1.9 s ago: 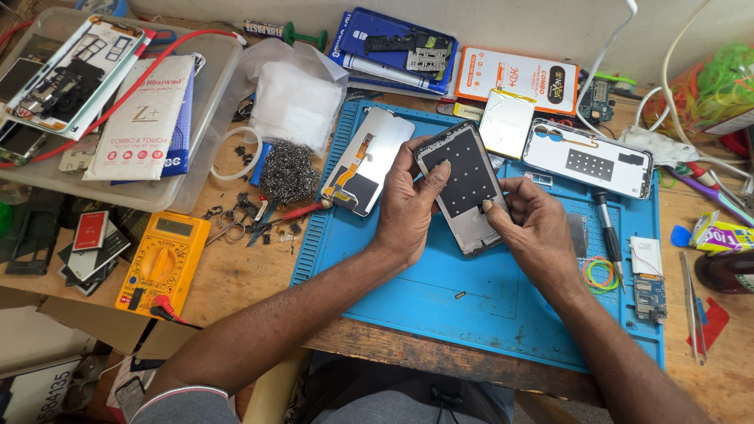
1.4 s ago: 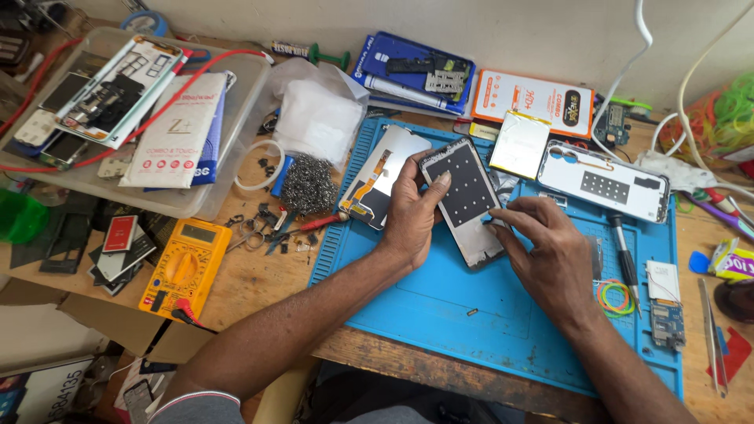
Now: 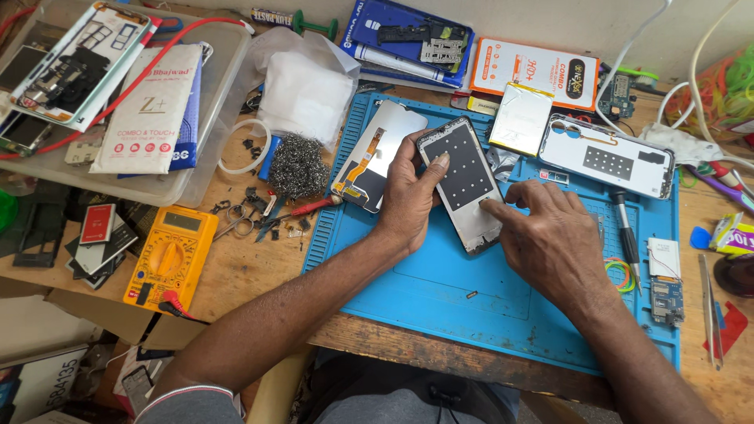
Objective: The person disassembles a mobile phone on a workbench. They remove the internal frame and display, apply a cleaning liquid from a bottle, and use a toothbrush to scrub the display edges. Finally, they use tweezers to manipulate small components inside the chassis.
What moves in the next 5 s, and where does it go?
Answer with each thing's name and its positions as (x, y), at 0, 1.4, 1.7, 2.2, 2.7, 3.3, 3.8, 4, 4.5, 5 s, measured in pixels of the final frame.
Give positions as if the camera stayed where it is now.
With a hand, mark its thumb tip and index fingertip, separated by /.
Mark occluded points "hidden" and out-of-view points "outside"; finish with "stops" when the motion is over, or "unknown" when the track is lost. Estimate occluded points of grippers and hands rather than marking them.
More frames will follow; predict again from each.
phone mid-frame with black dotted panel: (464, 185) (501, 143) (488, 156) (488, 197) (480, 258) (484, 245) (487, 243) (483, 253) (493, 254) (493, 254)
phone display panel with orange flex cable: (375, 153) (375, 153) (375, 153) (375, 153) (375, 153) (375, 153) (375, 153) (375, 153) (411, 134) (473, 196)
left hand: (445, 158)/(441, 136) (494, 196)/(492, 179) (430, 138)/(430, 115) (394, 99)/(406, 66) (432, 281)/(449, 201) (433, 271)/(440, 199) (430, 272)/(441, 199) (412, 230)/(403, 147) (399, 186)/(383, 105) (425, 236)/(452, 163)
right hand: (508, 226)/(490, 210) (522, 194)/(491, 190) (517, 199)/(481, 186) (546, 235)/(507, 191) (567, 263)/(512, 219) (585, 276)/(588, 246) (485, 305)/(483, 266) (537, 296)/(541, 254) (503, 215)/(506, 175) (533, 179)/(521, 180)

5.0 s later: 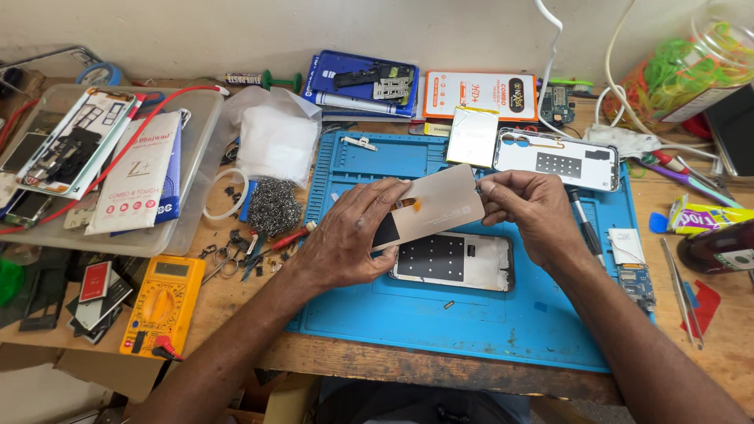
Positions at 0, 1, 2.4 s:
phone mid-frame with black dotted panel: (451, 260) (451, 260) (604, 147)
phone display panel with orange flex cable: (424, 208) (408, 219) (396, 250)
left hand: (392, 252)/(404, 180) (388, 257)/(410, 188) (410, 277)/(423, 229)
right hand: (486, 187)/(478, 189) (471, 215)/(461, 206) (595, 192)/(630, 122)

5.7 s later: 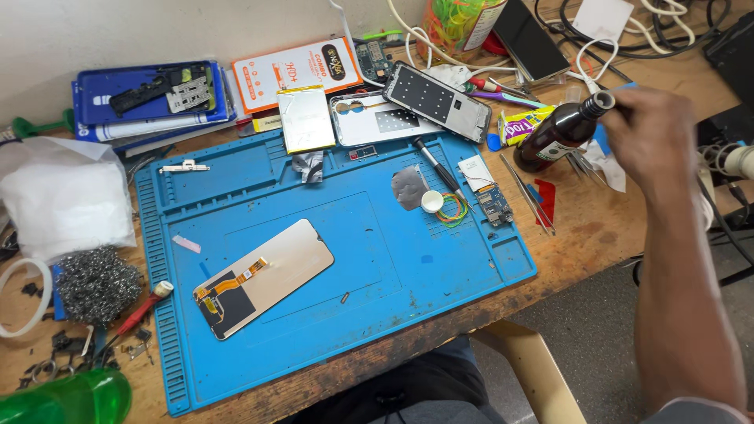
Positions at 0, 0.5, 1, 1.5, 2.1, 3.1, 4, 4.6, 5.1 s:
purple toothbrush: (504, 98) (491, 100) (365, 180) (85, 359) outside outside (356, 259) (356, 265) (339, 254)
right hand: (598, 114)/(592, 106) (504, 114)/(507, 94) unknown

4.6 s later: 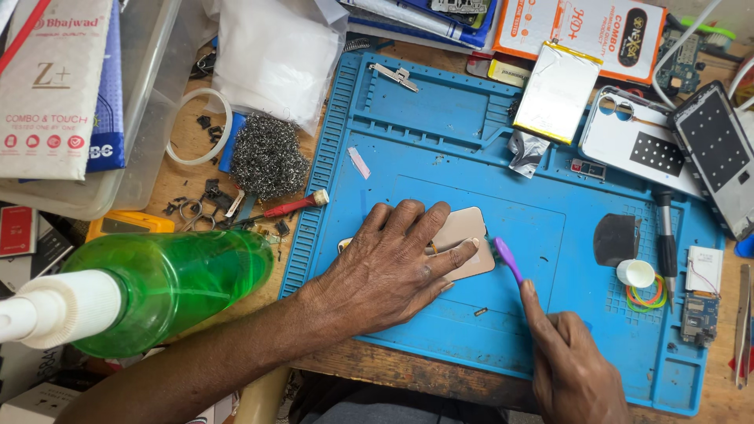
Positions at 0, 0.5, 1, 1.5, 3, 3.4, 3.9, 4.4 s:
purple toothbrush: (525, 289) (516, 266) (521, 288) (514, 272) (523, 301) (523, 302) (509, 271) (513, 272)

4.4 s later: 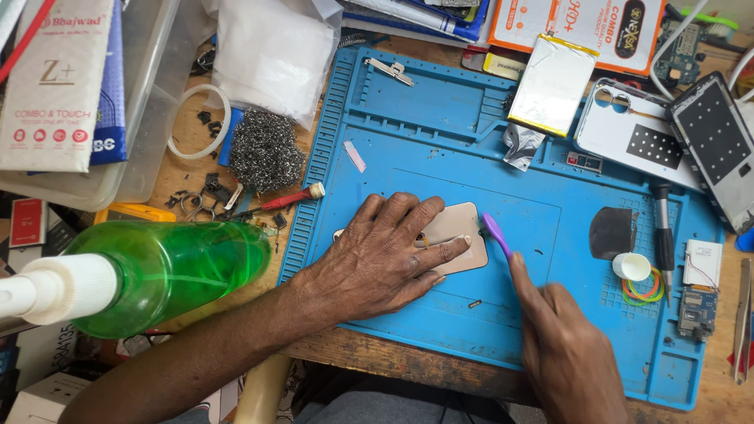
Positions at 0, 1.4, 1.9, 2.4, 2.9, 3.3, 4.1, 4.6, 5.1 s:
phone display panel with orange flex cable: (419, 243) (421, 242) (422, 243) (421, 242) (422, 246) (424, 242) (418, 251) (417, 258) (416, 260)
purple toothbrush: (514, 261) (519, 285) (511, 262) (517, 261) (558, 262) (594, 280) (604, 278) (541, 313) (524, 297)
left hand: (440, 283)/(465, 247) (440, 285)/(465, 246) (441, 285)/(468, 248) (442, 284)/(469, 247) (441, 287)/(469, 244) (441, 275)/(464, 193) (457, 317)/(463, 263) (452, 306)/(474, 263) (451, 304)/(470, 262)
right hand: (524, 319)/(515, 260) (526, 327)/(517, 268) (529, 318)/(517, 259) (532, 315)/(521, 257) (558, 299)/(553, 247) (574, 290)/(593, 252) (577, 293)/(599, 257) (530, 338)/(533, 295) (521, 338)/(516, 287)

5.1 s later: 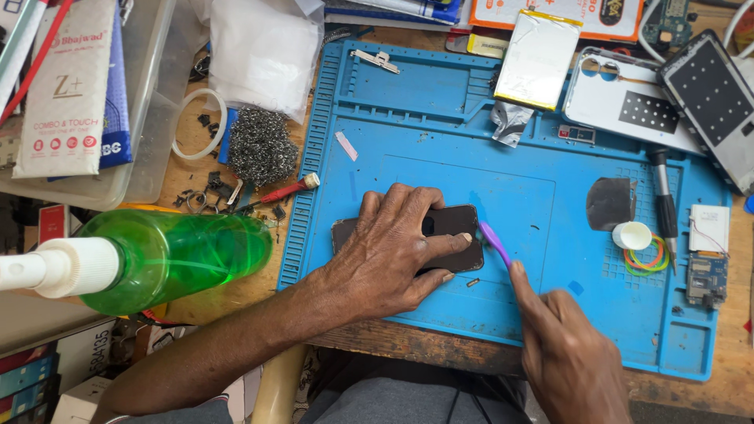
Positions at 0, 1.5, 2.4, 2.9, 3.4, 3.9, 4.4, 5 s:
phone display panel with orange flex cable: (410, 244) (431, 228) (421, 226) (447, 226) (408, 225) (418, 240) (420, 230) (436, 234)
purple toothbrush: (515, 271) (562, 281) (532, 256) (598, 279) (578, 300) stops
left hand: (446, 285)/(462, 243) (450, 273)/(478, 216) (448, 270)/(471, 217) (463, 269)/(491, 211) (415, 186)/(446, 181) (436, 214)/(436, 171) (425, 262)/(439, 193) (435, 266)/(450, 201)
right hand: (523, 319)/(513, 268) (564, 311)/(573, 268) (540, 302)/(538, 254) (627, 316)/(632, 276) outside outside outside outside

